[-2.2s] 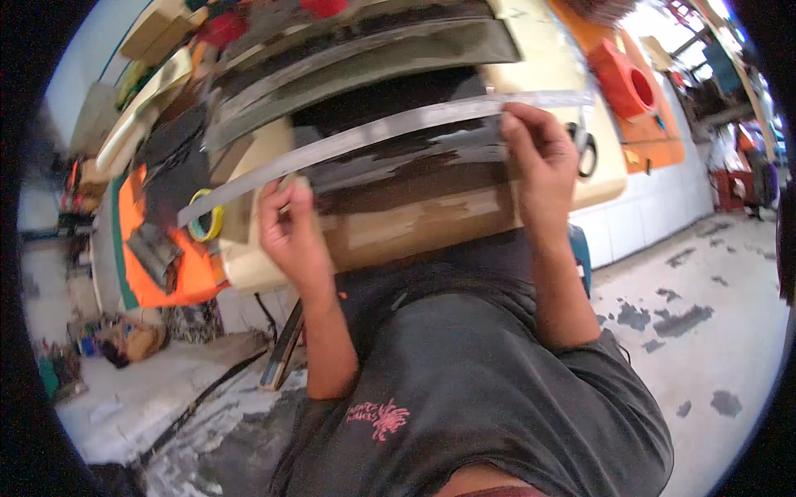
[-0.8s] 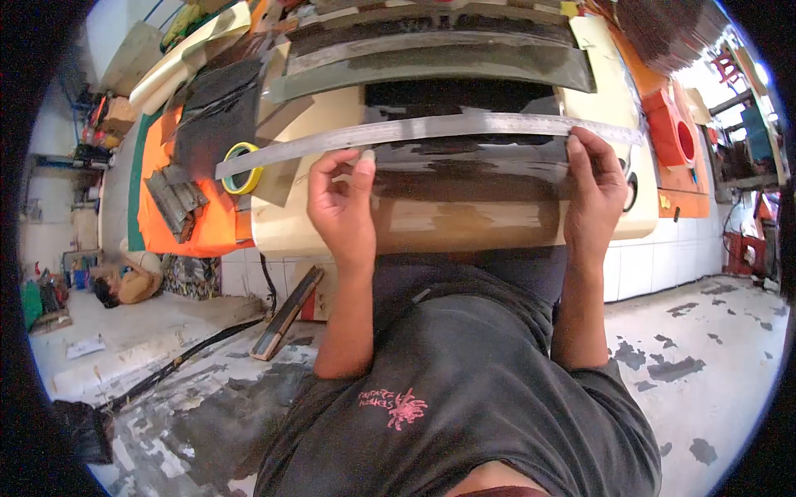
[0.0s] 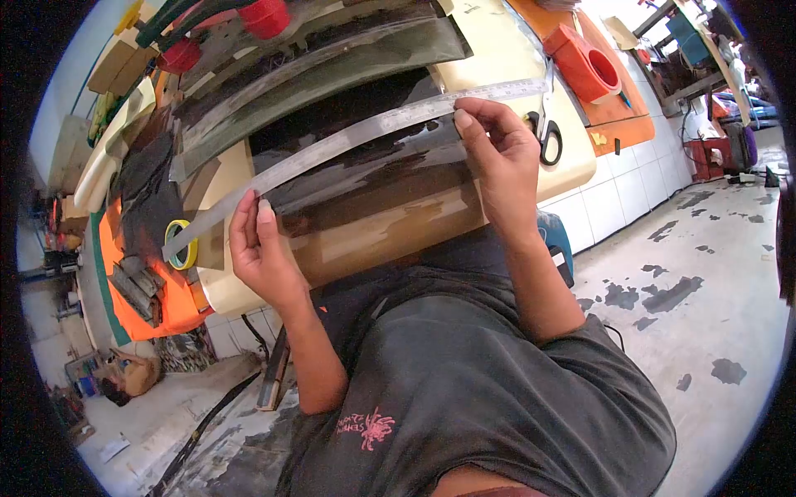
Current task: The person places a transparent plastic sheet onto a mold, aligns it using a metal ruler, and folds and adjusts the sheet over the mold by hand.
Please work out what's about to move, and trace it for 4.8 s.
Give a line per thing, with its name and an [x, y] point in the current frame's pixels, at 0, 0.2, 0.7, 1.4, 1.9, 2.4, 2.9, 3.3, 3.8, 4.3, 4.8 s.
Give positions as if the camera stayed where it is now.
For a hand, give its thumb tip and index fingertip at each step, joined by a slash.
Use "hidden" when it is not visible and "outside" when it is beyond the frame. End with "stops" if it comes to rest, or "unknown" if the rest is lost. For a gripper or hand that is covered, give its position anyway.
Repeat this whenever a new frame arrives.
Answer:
right hand: [465, 118]/[464, 106] [464, 116]/[463, 104] [463, 119]/[463, 103] [466, 117]/[463, 109] [465, 115]/[459, 102] [462, 118]/[448, 114] [462, 121]/[449, 116] [471, 120]/[469, 110] [471, 116]/[466, 123] stops

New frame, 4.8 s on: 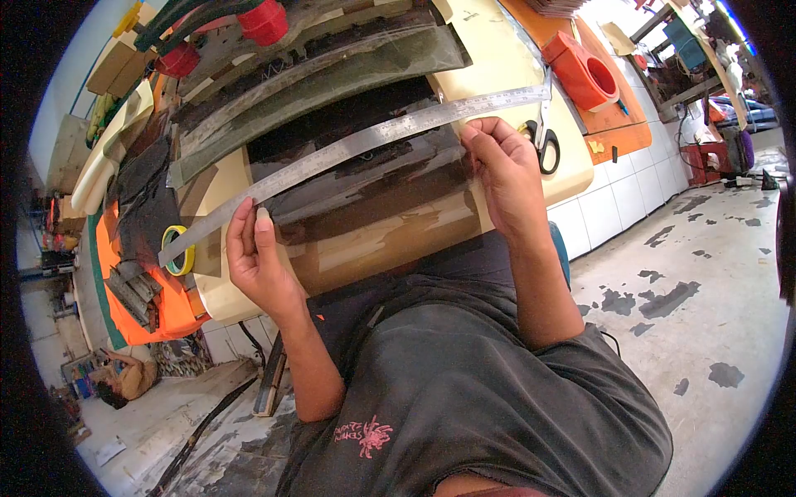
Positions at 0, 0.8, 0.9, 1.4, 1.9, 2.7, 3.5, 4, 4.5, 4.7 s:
long metal ruler: [354, 144] [354, 144] [354, 145] [354, 145] [351, 147] [347, 147] [314, 163] [306, 167] [314, 164] [319, 161]
tinted transparent plastic sheet: [371, 205] [371, 204] [371, 205] [371, 205] [369, 205] [368, 207] [357, 214] [355, 214] [357, 212] [361, 211]
right hand: [468, 130]/[466, 135] [467, 114]/[467, 124] [466, 116]/[466, 125] [467, 115]/[465, 124] [463, 138]/[466, 117] [457, 140]/[450, 126] stops

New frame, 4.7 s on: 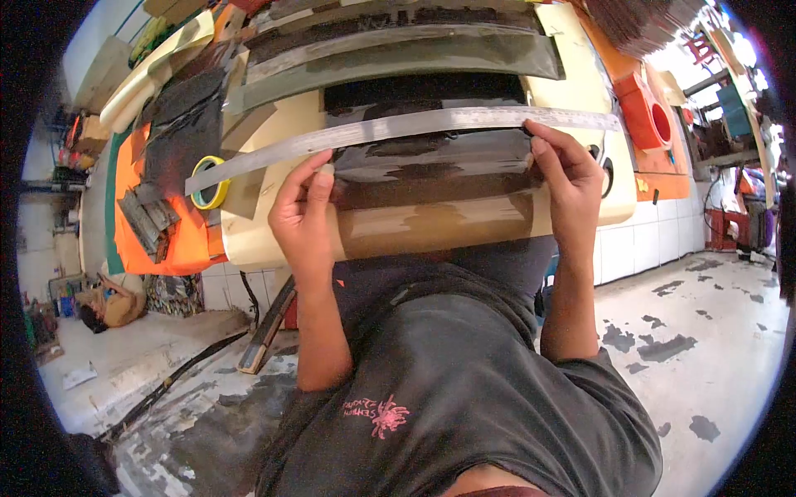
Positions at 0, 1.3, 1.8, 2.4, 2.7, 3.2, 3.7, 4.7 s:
long metal ruler: [405, 124] [447, 119] [446, 118] [444, 118] [444, 118] [462, 121] [414, 214] [322, 247]
tinted transparent plastic sheet: [433, 185] [446, 179] [446, 175] [447, 176] [447, 173] [449, 171] [449, 171] [448, 163]
left hand: [326, 171]/[320, 151] [327, 173]/[320, 150] [326, 181]/[323, 155] [333, 181]/[335, 154] [337, 175]/[335, 152] [334, 191]/[327, 157] [235, 258]/[230, 242] [248, 218]/[242, 219]
right hand: [539, 147]/[532, 130] [541, 148]/[542, 124] [546, 140]/[543, 123] [536, 139]/[541, 129] [552, 132]/[546, 121] [575, 152]/[569, 134] [501, 245]/[493, 226] [554, 126]/[546, 136]

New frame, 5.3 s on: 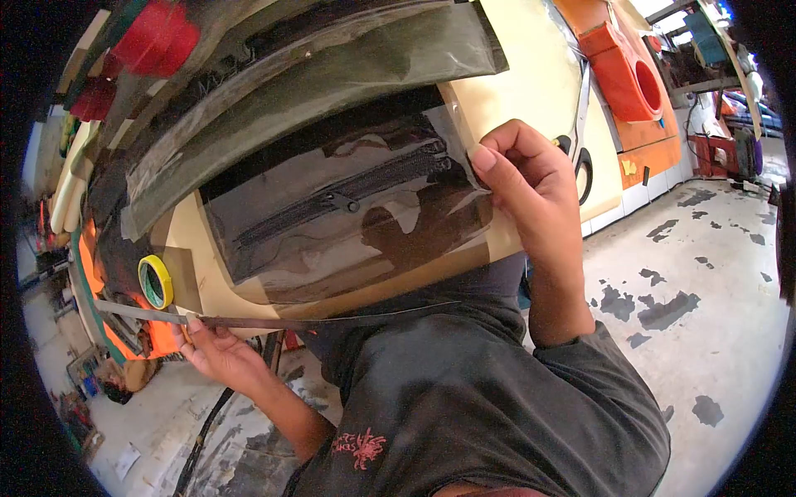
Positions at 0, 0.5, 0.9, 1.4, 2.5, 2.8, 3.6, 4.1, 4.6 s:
long metal ruler: [261, 323] [262, 330] [279, 344] [258, 296] [272, 215] [273, 214] [282, 213] [311, 200] [319, 197]
left hand: [191, 325]/[178, 318] [187, 333]/[187, 326] [173, 360]/[169, 350] [168, 315]/[162, 306] [196, 262]/[181, 259] [197, 262]/[183, 258] [200, 262]/[184, 256] stops
right hand: [479, 153]/[484, 163] [491, 145]/[486, 163] [567, 192]/[537, 192] [620, 151]/[565, 147] [580, 85]/[575, 70] [581, 84]/[577, 67] [575, 85]/[573, 70] [590, 103]/[560, 86] [493, 142]/[482, 121]

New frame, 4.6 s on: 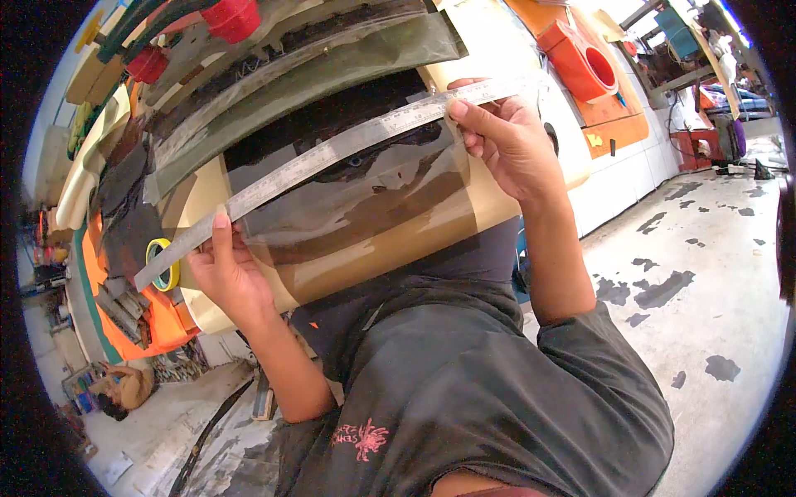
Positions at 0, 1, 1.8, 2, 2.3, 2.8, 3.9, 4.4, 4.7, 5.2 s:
right hand: [460, 103]/[453, 96] [457, 110]/[453, 105] [448, 111]/[459, 131] [449, 113]/[458, 129] [452, 111]/[457, 132] [455, 112]/[458, 129] [458, 124]/[457, 134] stops

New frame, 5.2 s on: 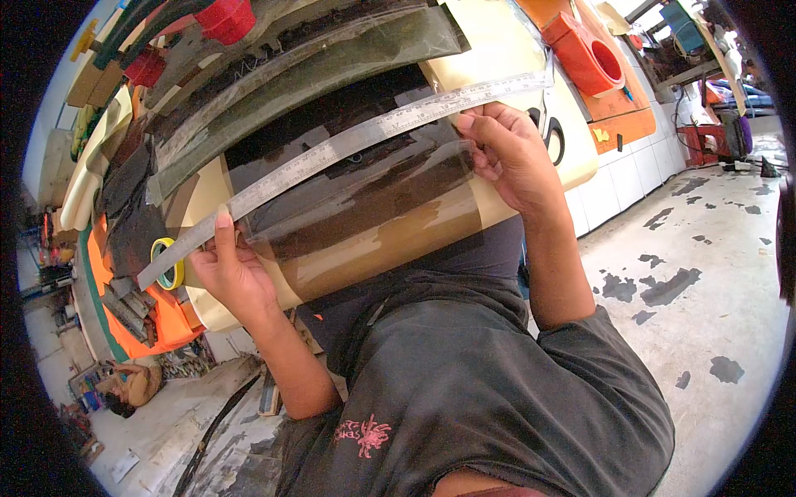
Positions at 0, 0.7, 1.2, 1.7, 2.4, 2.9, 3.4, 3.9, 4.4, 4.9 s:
long metal ruler: [337, 148] [336, 149] [336, 147] [336, 146] [337, 146] [337, 147] [347, 147] [351, 148] stops
tinted transparent plastic sheet: [358, 204] [357, 204] [357, 203] [357, 201] [358, 201] [352, 195] [359, 188] stops
right hand: [464, 119]/[457, 124] [461, 105]/[466, 121] [464, 95]/[467, 119] [461, 95]/[469, 118] [462, 102]/[465, 117] [455, 99]/[455, 114] [457, 106]/[453, 104] [467, 118]/[467, 122] [462, 120]/[459, 124] [469, 99]/[470, 110]

